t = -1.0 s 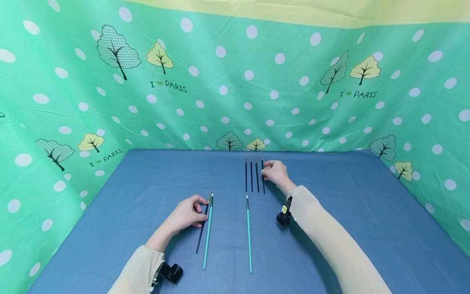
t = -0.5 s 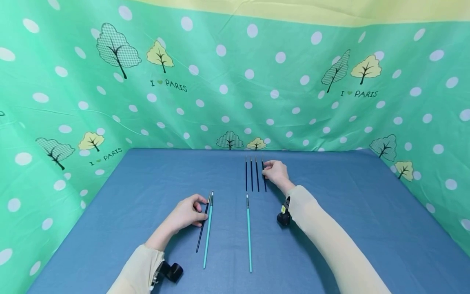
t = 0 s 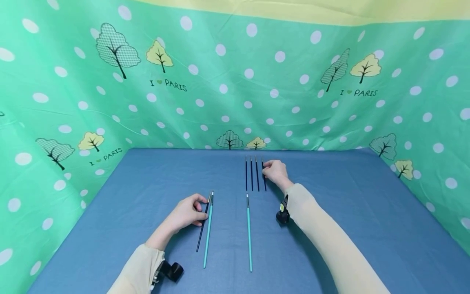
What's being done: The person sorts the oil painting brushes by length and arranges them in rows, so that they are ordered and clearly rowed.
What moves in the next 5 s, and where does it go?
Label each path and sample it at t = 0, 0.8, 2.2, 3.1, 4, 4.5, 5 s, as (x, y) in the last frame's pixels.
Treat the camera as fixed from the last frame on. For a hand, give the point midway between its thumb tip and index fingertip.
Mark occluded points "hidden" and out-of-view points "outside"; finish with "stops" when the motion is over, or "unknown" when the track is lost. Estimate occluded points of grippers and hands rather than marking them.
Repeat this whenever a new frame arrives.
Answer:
long teal paintbrush: (209, 229) (209, 229) (209, 229) (217, 225) (243, 224) (258, 229) (260, 231)
right hand: (261, 168) (242, 178) (204, 220) (210, 217) (238, 217) (255, 221) (257, 222)

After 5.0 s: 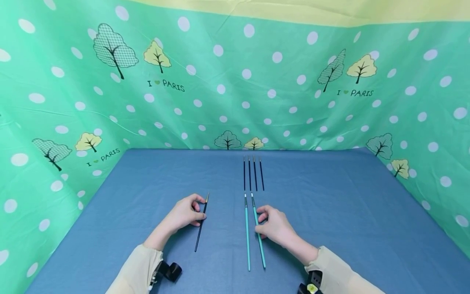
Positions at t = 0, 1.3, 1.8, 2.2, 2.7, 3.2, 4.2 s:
short black paintbrush: (202, 223) (202, 221) (208, 210) (223, 195) (235, 183) (237, 173) hidden
left hand: (202, 212) (203, 211) (208, 200) (222, 186) (232, 173) (234, 164) unknown

